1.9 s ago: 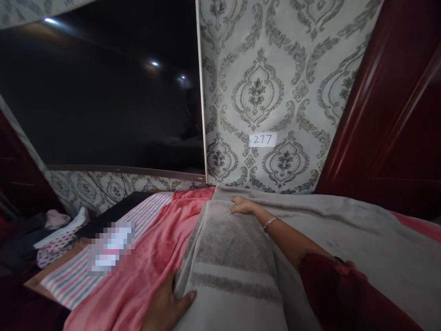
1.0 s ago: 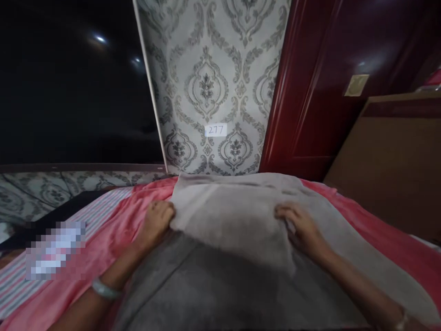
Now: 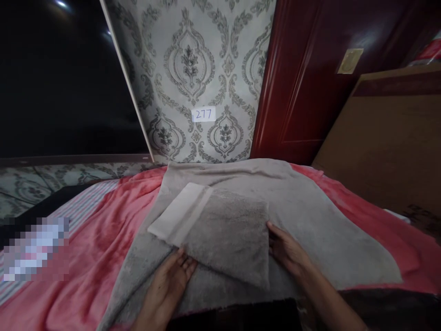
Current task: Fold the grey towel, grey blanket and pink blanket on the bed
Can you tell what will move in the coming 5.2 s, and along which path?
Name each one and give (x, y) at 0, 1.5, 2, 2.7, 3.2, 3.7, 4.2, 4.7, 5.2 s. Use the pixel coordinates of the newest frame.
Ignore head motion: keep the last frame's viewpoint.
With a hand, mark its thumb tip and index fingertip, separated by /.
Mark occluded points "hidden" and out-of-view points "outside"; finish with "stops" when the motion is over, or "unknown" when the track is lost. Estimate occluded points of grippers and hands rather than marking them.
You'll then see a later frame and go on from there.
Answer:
small grey towel with a pale band: (215, 234) (219, 245) (216, 241) (230, 209) (230, 209) (229, 232) (225, 238) stops
left hand: (186, 249)/(184, 246) (191, 243)/(188, 233) (188, 240)/(190, 233) (209, 204)/(209, 200) (210, 219)/(205, 206) (200, 218)/(198, 209) (202, 194)/(199, 194) (199, 193)/(198, 194) (204, 190)/(197, 179)
right hand: (263, 223)/(255, 221) (252, 202)/(248, 197) (220, 198)/(224, 200) (256, 196)/(257, 198) (263, 212)/(263, 201) unknown

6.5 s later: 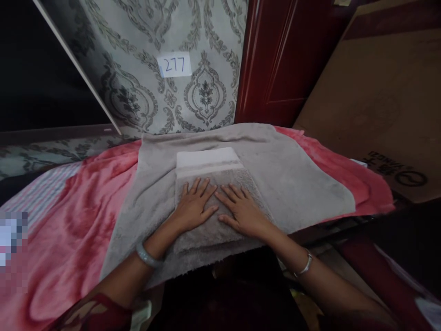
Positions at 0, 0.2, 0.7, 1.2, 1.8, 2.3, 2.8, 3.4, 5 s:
small grey towel with a pale band: (212, 198) (212, 198) (212, 198) (214, 199) (212, 199) (216, 212) (214, 209) stops
left hand: (215, 208)/(215, 188) (211, 209)/(213, 190) (203, 205)/(209, 192) (202, 203)/(208, 191) (167, 224)/(172, 214) (176, 216)/(187, 211) unknown
right hand: (217, 218)/(213, 195) (226, 213)/(222, 193) (271, 207)/(270, 197) (273, 210)/(261, 206) (242, 216)/(242, 214) (259, 238)/(251, 233) (271, 200)/(260, 193) (238, 172)/(239, 175) (229, 154)/(231, 158)

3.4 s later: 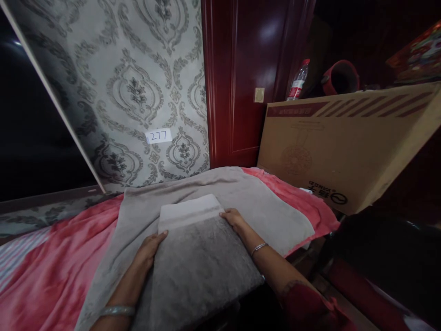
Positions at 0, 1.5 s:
left hand: (171, 232)/(171, 230) (170, 213)/(172, 214)
right hand: (218, 214)/(220, 217) (210, 198)/(212, 201)

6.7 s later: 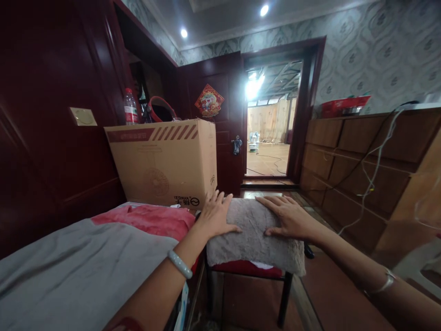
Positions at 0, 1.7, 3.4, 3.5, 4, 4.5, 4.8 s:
small grey towel with a pale band: (254, 234) (224, 249) hidden hidden hidden hidden hidden
large grey blanket: (76, 276) (76, 276) outside outside outside outside outside
right hand: (262, 232)/(255, 198) (198, 291)/(180, 272) unknown

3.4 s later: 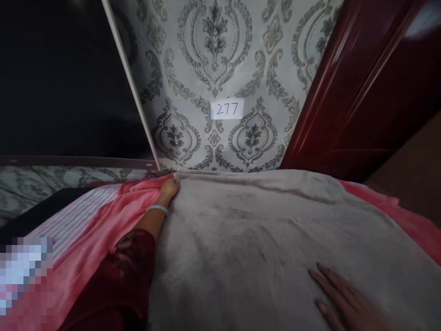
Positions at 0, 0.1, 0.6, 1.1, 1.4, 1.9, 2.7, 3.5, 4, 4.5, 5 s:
large grey blanket: (262, 248) (262, 255) (270, 263) (267, 264) (259, 262) (250, 240) (250, 240) (250, 240) (250, 240) (253, 237) (247, 228)
left hand: (179, 181)/(176, 181) (179, 183)/(175, 183) (158, 227)/(153, 228) (164, 213)/(159, 211) (165, 205)/(159, 203) (204, 213)/(207, 205) (235, 231)/(234, 212) (216, 187)/(210, 179) (245, 208)/(244, 195) (216, 190)/(210, 182) (219, 187)/(212, 179)

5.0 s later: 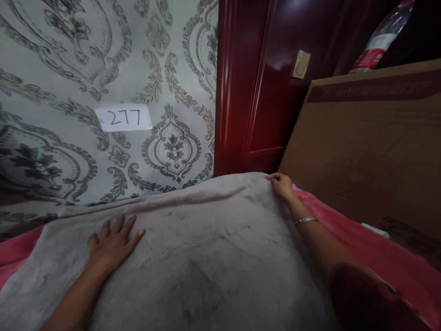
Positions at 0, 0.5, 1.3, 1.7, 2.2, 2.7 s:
large grey blanket: (193, 262) (194, 272) (201, 302) stops
left hand: (139, 227)/(132, 216) (134, 228)/(123, 220) (155, 246)/(146, 228) (161, 315)/(163, 274) outside outside
right hand: (271, 182)/(266, 180) (269, 187)/(265, 186) (225, 237)/(224, 222) (211, 308)/(205, 270) (329, 313)/(316, 277) (332, 307)/(325, 275)

